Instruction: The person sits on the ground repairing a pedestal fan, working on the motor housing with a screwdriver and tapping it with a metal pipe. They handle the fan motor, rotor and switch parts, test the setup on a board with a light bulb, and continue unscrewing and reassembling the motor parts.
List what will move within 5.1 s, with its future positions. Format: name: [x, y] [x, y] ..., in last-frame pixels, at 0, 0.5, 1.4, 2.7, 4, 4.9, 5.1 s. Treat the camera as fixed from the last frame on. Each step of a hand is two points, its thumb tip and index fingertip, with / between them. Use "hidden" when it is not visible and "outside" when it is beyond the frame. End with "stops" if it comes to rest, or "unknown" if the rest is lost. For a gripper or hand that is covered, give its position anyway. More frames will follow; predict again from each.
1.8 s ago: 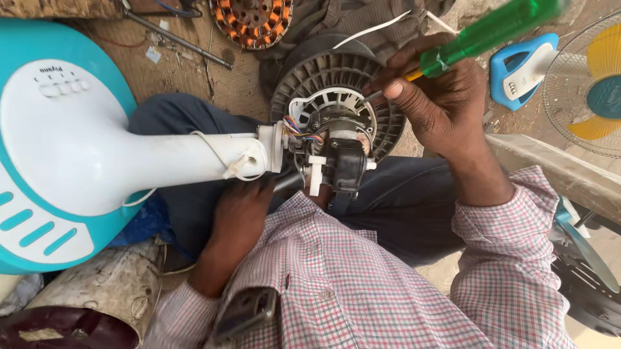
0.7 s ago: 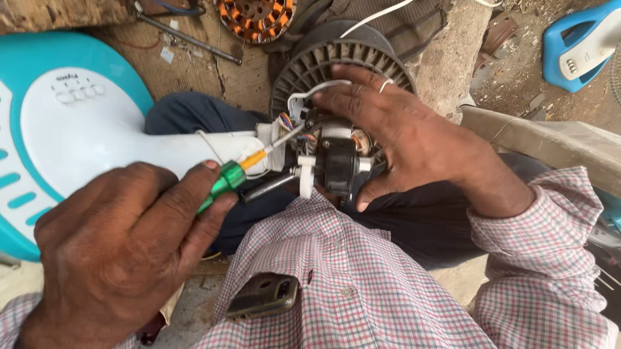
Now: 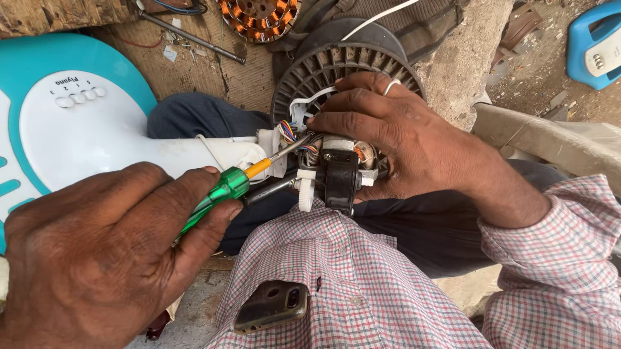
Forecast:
green-handled screwdriver: [236, 180] [272, 175] hidden hidden hidden hidden hidden
white and teal pedestal fan: [180, 155] [180, 158] [84, 137] [164, 161] stops
left hand: [219, 226]/[201, 179] [237, 234]/[235, 184] [274, 169]/[253, 166] [306, 141]/[282, 112] [310, 144]/[324, 124] [301, 110]/[289, 80] [308, 101]/[298, 74]
right hand: [351, 201]/[314, 121] [353, 195]/[311, 122] [350, 188]/[309, 111] [294, 103]/[281, 85] [413, 24]/outside [269, 146]/[259, 115] [267, 98]/[271, 110]

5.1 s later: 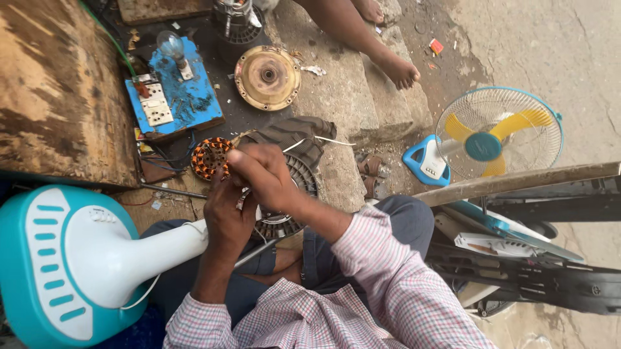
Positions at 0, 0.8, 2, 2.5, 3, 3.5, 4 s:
right hand: [230, 171]/[232, 186] [200, 174]/[224, 190] [202, 174]/[220, 187] [213, 145]/[215, 156] [203, 159]/[218, 180] [205, 155]/[215, 170] [207, 159]/[222, 174]

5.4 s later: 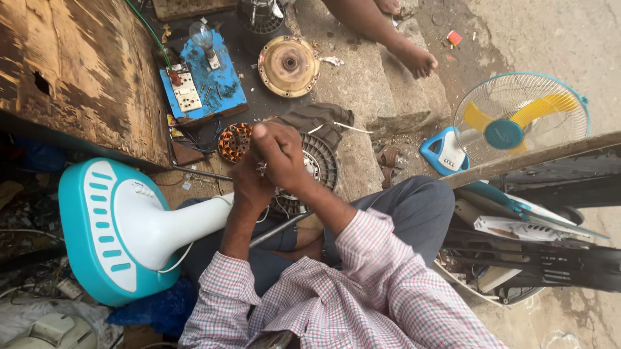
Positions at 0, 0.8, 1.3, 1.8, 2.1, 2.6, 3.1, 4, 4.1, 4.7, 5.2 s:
right hand: [252, 127]/[261, 149] [246, 128]/[257, 145] [239, 137]/[254, 153] [236, 144]/[248, 158] [237, 137]/[254, 150] [241, 134]/[251, 145] [236, 138]/[250, 147] [233, 149]/[249, 161] [239, 142]/[251, 152] [236, 138]/[246, 159] [245, 138]/[257, 155]

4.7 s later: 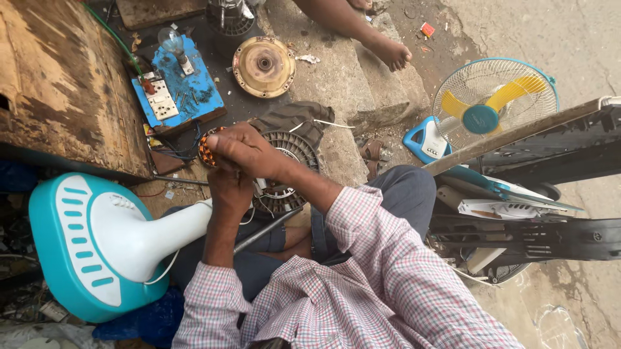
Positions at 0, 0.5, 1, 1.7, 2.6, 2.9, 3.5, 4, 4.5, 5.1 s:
green-handled screwdriver: hidden hidden [246, 142] [252, 137] [223, 143] [229, 155] [216, 180] [219, 201] [221, 203] [232, 200]
left hand: [250, 160]/[245, 156] [251, 158]/[247, 156] [258, 159]/[253, 158] [254, 158]/[247, 154] [250, 161]/[240, 155] [252, 177]/[231, 150] [240, 174]/[238, 167] [247, 178]/[242, 172] [250, 176]/[242, 169] [251, 175]/[247, 166]
right hand: [211, 140]/[224, 161] [221, 139]/[235, 156] [218, 146]/[218, 146] [225, 140]/[226, 139] [178, 150]/[188, 145] [198, 171]/[205, 164] [273, 145]/[276, 141] [282, 165]/[274, 175] [279, 163]/[270, 176] [281, 152]/[269, 159]

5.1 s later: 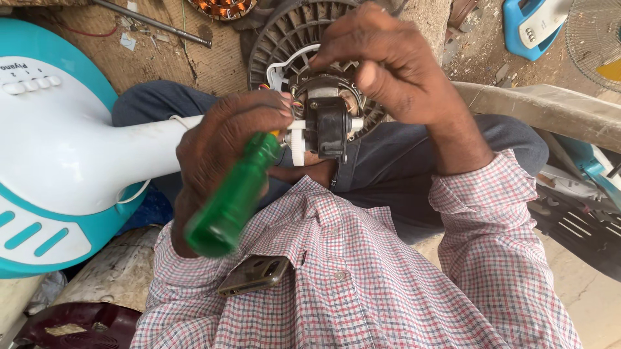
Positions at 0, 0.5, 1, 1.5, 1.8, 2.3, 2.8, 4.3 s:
green-handled screwdriver: [245, 179] [235, 174] [211, 112] [191, 62] [195, 67] hidden hidden [202, 87]
left hand: [285, 124]/[282, 110] [271, 110]/[248, 80] [248, 58]/[213, 21] [251, 47]/[217, 1] [252, 49]/[221, 2] [253, 53]/[235, 1] [247, 46]/outside [270, 38]/[269, 4]
right hand: [352, 83]/[319, 64] [243, 270]/[220, 186] [167, 208]/[171, 165] [158, 126]/[160, 110] [106, 121]/[117, 113] [159, 177]/[159, 157] [146, 80]/[155, 47] [185, 217]/[165, 183]

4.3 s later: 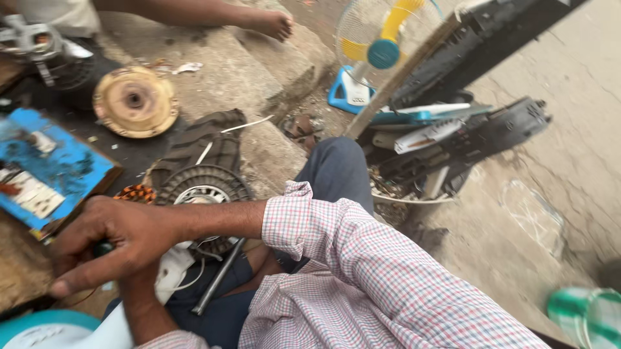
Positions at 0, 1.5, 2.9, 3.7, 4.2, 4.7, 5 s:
left hand: [157, 211]/[147, 198] [158, 221]/[148, 233] [159, 222]/[151, 225] stops
right hand: [70, 289]/[67, 290] [221, 132]/[226, 128] [222, 139]/[229, 133] stops

